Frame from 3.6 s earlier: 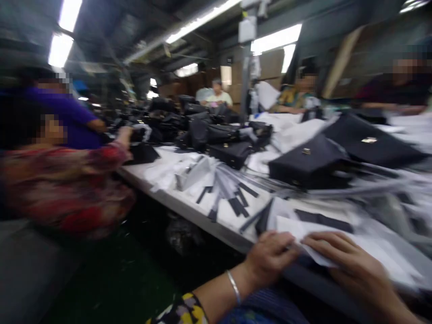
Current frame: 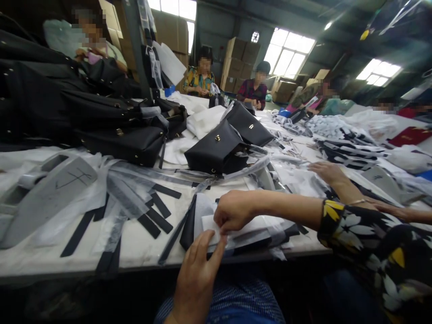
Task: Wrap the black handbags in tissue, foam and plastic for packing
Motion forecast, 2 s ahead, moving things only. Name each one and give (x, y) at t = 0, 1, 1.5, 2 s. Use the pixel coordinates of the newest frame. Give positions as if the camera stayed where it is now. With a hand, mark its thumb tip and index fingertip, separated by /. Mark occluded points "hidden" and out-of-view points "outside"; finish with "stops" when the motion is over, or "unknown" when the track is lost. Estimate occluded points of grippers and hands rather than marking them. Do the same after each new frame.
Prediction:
black handbag wrapped in white foam: (240, 229) (243, 222) (237, 227) (236, 204)
left hand: (212, 254)/(226, 238) (216, 255)/(225, 239) (213, 245)/(225, 239) unknown
right hand: (224, 232)/(224, 231) (212, 228)/(215, 213) (202, 201)/(196, 190) (200, 211)/(189, 197)

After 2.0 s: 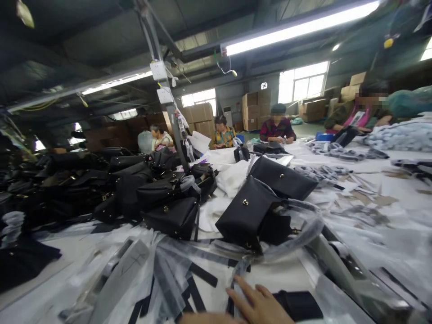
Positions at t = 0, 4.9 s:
right hand: (241, 315)/(225, 290) (292, 188)/(283, 189)

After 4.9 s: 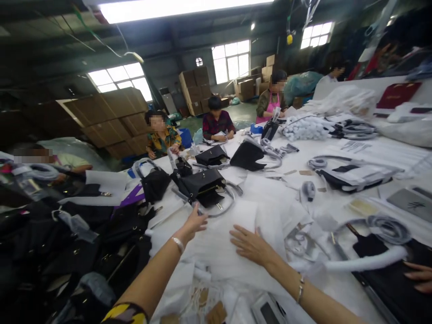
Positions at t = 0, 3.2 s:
right hand: (237, 244)/(229, 244) outside

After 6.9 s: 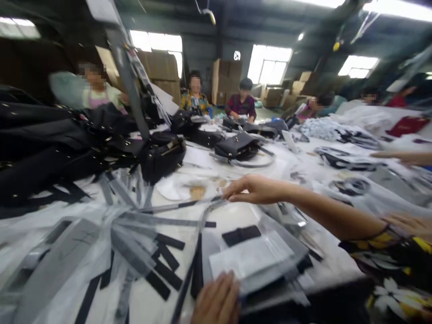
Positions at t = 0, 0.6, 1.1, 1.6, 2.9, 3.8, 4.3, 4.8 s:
black handbag wrapped in white foam: (246, 257) (258, 266) (251, 270) (253, 267) (240, 268) stops
left hand: (236, 300)/(237, 282) (247, 304)/(250, 276) (242, 299)/(224, 267) (246, 311)/(237, 292) (229, 312)/(234, 304) (233, 316)/(239, 305) (232, 323)/(242, 292) outside/(244, 293)
right hand: (232, 204)/(224, 204) (272, 298)/(260, 268) (233, 266)/(234, 266) (249, 275)/(246, 280) (223, 260)/(221, 262) (222, 257)/(221, 241) (217, 243)/(215, 242) (217, 238)/(214, 240)

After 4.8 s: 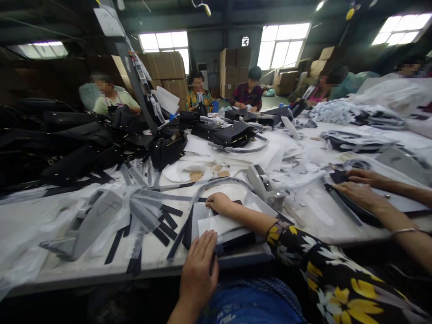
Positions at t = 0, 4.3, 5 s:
black handbag wrapped in white foam: (223, 225) (207, 202) (207, 202)
coiled strap in plastic wrap: hidden (253, 147) (240, 178)
left hand: (211, 257)/(219, 235) (179, 173)/(171, 154) (230, 177)/(227, 164)
right hand: (207, 205)/(205, 207) (264, 138)/(258, 144) (246, 189)/(238, 176)

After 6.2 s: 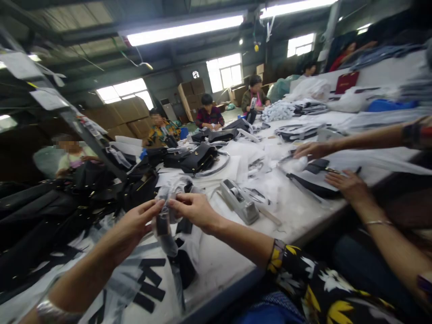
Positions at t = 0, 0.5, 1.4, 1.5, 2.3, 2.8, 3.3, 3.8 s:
black handbag wrapped in white foam: (185, 245) (187, 234) hidden hidden (185, 261) (186, 263) (183, 268) (184, 268)
coiled strap in plastic wrap: (177, 193) (167, 198) hidden hidden (189, 213) (184, 213) (183, 213) (187, 206)
brown cardboard strip: (269, 216) (269, 218) (270, 223) (264, 220) (185, 209) (177, 206) (173, 207) (177, 204)
left hand: (169, 201)/(172, 203) (165, 201)/(161, 199) unknown
right hand: (168, 202)/(170, 211) (253, 201)/(252, 204) (272, 228)/(272, 234) (269, 228)/(267, 234) (185, 212)/(179, 214) (175, 205)/(175, 209) (192, 201)/(182, 204) (178, 210)/(177, 203)

